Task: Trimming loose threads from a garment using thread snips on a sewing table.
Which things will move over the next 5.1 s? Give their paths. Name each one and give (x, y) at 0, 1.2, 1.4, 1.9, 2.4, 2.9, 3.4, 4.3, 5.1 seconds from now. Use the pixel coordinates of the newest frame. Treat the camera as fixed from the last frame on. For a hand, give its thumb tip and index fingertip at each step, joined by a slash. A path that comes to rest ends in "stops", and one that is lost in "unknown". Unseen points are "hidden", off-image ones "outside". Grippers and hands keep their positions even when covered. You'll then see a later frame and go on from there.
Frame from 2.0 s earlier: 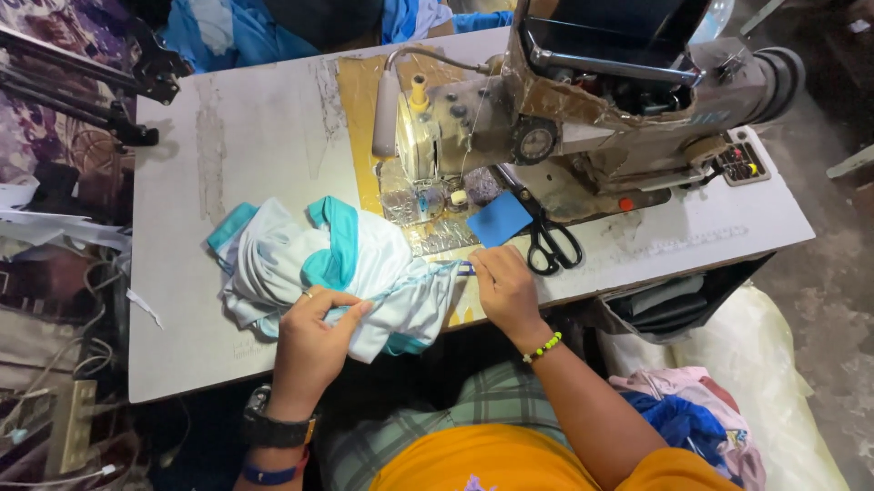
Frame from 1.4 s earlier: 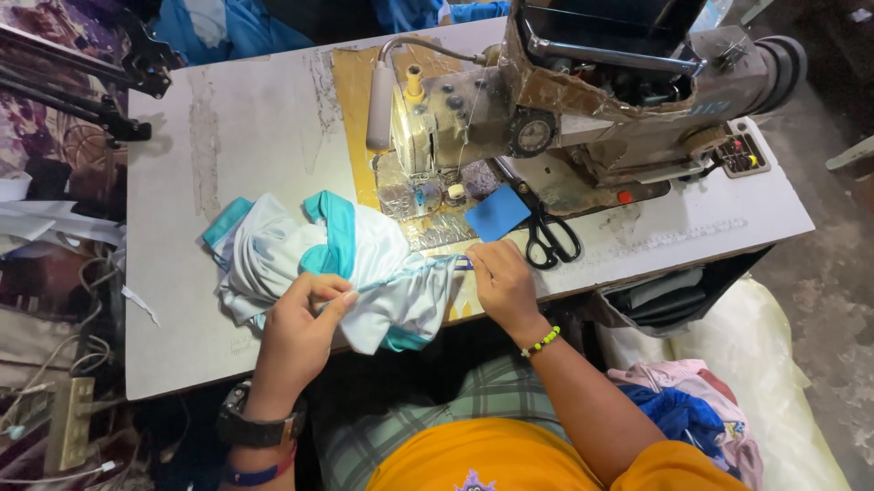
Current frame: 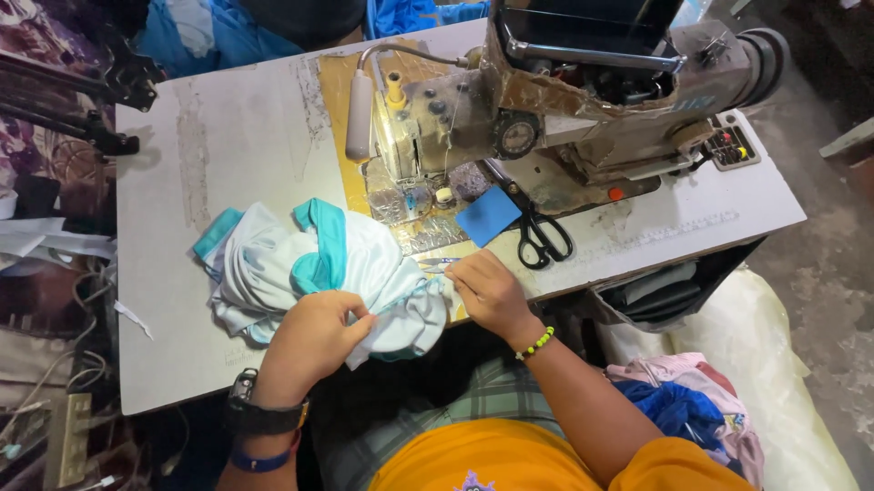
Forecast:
left hand: (370, 318)/(366, 323) (406, 292)/(407, 278) (342, 302)/(352, 273) (363, 314)/(356, 316) (360, 304)/(349, 306) (364, 310)/(367, 306) (355, 305)/(359, 303) (347, 306)/(338, 298) (327, 276)/(319, 268)
right hand: (443, 272)/(446, 278) (449, 272)/(454, 281) (451, 266)/(464, 271) (448, 266)/(473, 275) (449, 261)/(475, 273) (453, 262)/(475, 284) (455, 263)/(479, 284) (455, 260)/(479, 281) (459, 256)/(478, 281)

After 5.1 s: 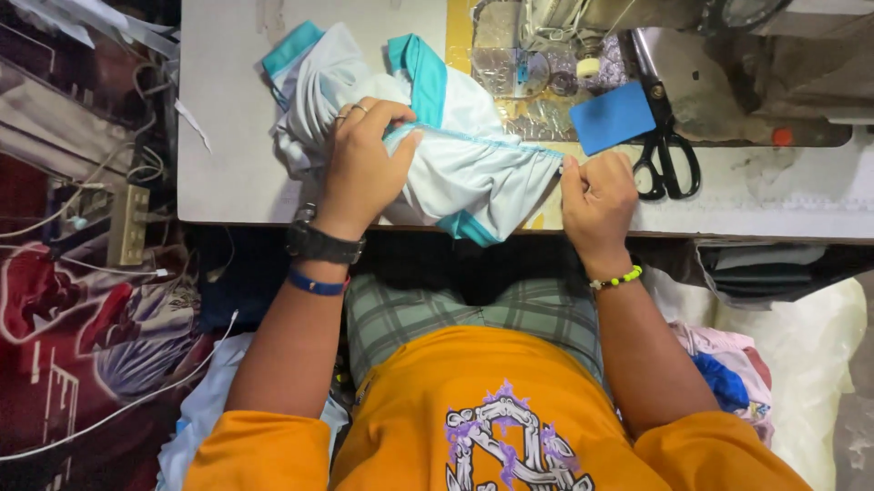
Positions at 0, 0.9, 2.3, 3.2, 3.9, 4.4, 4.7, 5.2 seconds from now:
white garment with teal trim: (410, 130) (401, 130) (438, 135) (420, 135) (403, 136) (396, 137) (394, 138) (386, 133)
left hand: (416, 135)/(411, 121) (518, 156)/(526, 119) (425, 162)/(417, 159) (414, 159)/(374, 175) (447, 131)/(425, 151) (475, 144)/(486, 151) (449, 134)/(443, 152) (477, 152)/(472, 160)
right hand: (572, 157)/(583, 193) (569, 160)/(586, 196) (582, 156)/(602, 192) (584, 158)/(604, 196) (571, 158)/(592, 201) (568, 163)/(584, 202) (549, 168)/(571, 204) (545, 165)/(572, 200)

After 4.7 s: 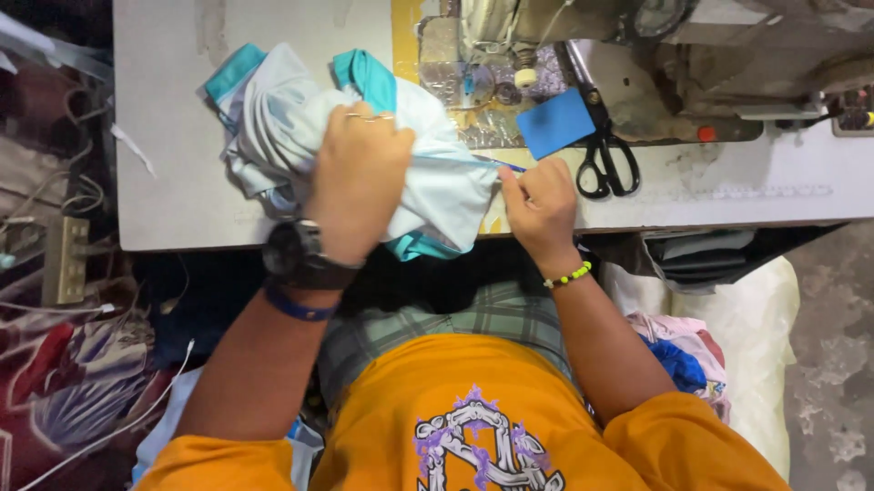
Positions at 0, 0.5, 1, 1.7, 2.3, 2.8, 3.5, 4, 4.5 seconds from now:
left hand: (402, 140)/(399, 158) (433, 156)/(428, 165) (454, 165)/(449, 173) (387, 177)/(383, 171) (363, 144)/(359, 124) (358, 188)/(325, 193) (393, 245)/(373, 242) (388, 161)/(372, 142) (461, 207)/(468, 182)
right hand: (503, 169)/(527, 202) (499, 166)/(527, 198) (503, 168)/(531, 199) (502, 150)/(511, 130) (516, 171)/(534, 187) (521, 165)/(538, 187) (521, 165)/(536, 189) (522, 171)/(536, 195) (507, 173)/(532, 198)

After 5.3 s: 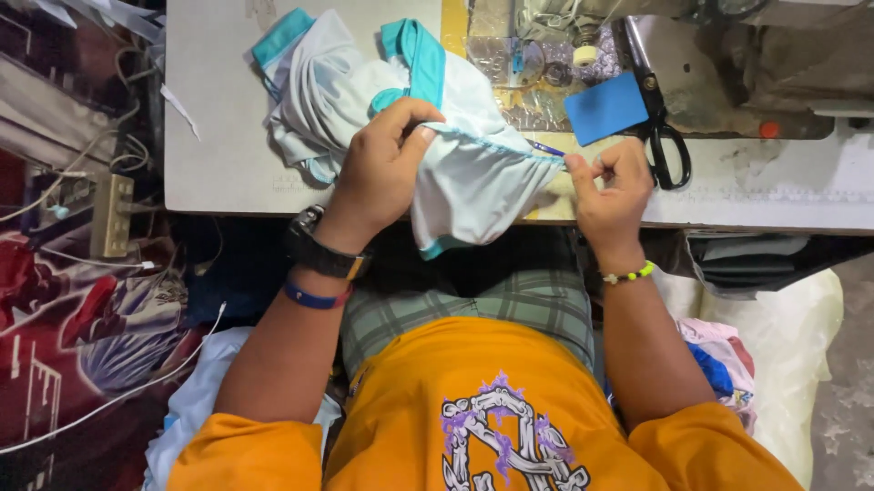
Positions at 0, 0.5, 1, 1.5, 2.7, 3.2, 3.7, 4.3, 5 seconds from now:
left hand: (424, 131)/(440, 125) (445, 161)/(443, 158) (452, 167)/(441, 165) (456, 174)/(443, 170) (450, 177)/(439, 175) (466, 165)/(467, 162) (427, 157)/(417, 144) (430, 162)/(416, 158) (431, 155)/(434, 151)

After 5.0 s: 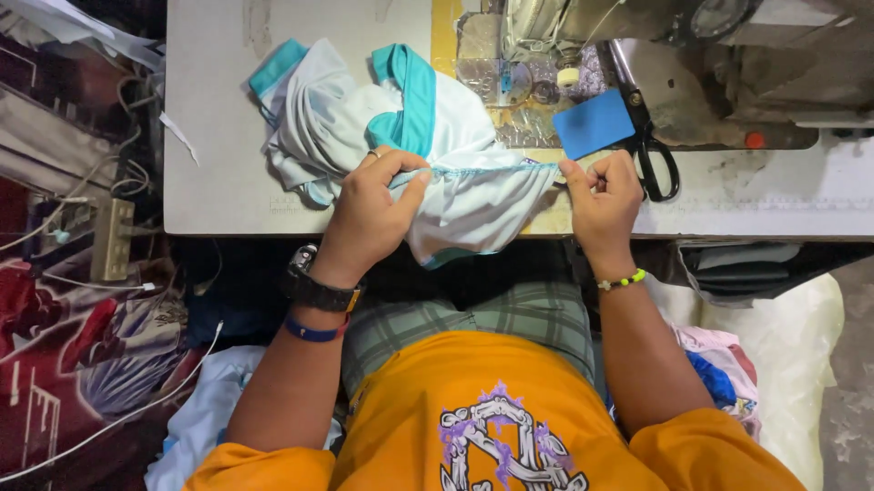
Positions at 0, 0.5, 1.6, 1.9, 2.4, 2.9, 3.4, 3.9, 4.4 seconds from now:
left hand: (424, 174)/(427, 170) (422, 172)/(418, 165) (424, 172)/(429, 182) (419, 180)/(423, 177) (415, 188)/(420, 174) (434, 185)/(426, 181) (417, 184)/(408, 185) (423, 193)/(407, 192) (445, 197)/(441, 186)

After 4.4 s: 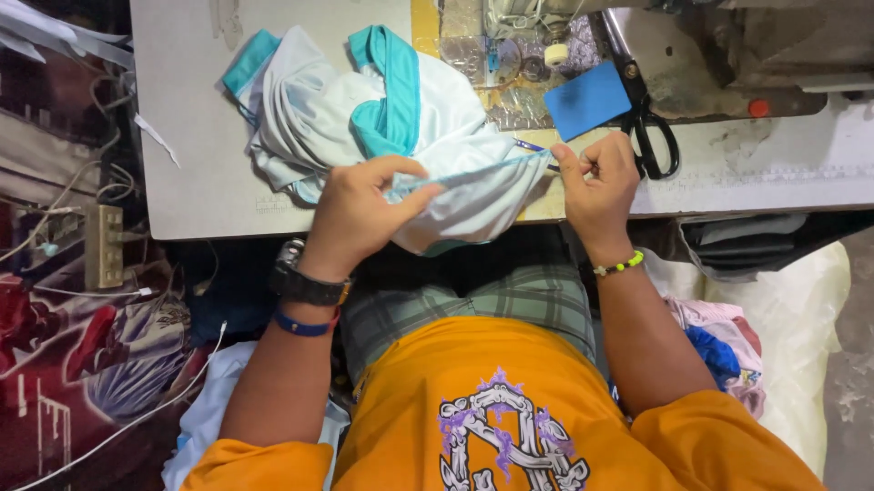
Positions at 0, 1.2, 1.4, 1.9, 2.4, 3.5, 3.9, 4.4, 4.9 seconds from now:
left hand: (430, 190)/(426, 179) (397, 171)/(380, 177) (399, 172)/(376, 184) (399, 181)/(389, 174) (401, 188)/(391, 179) (412, 175)/(401, 165) (413, 189)/(398, 188) (431, 195)/(405, 190) (460, 177)/(463, 156)
right hand: (555, 145)/(589, 177) (566, 137)/(592, 174) (567, 137)/(591, 174) (567, 141)/(595, 176) (561, 144)/(594, 177) (573, 142)/(600, 179) (572, 142)/(600, 178) (560, 150)/(595, 178) (576, 159)/(593, 179)

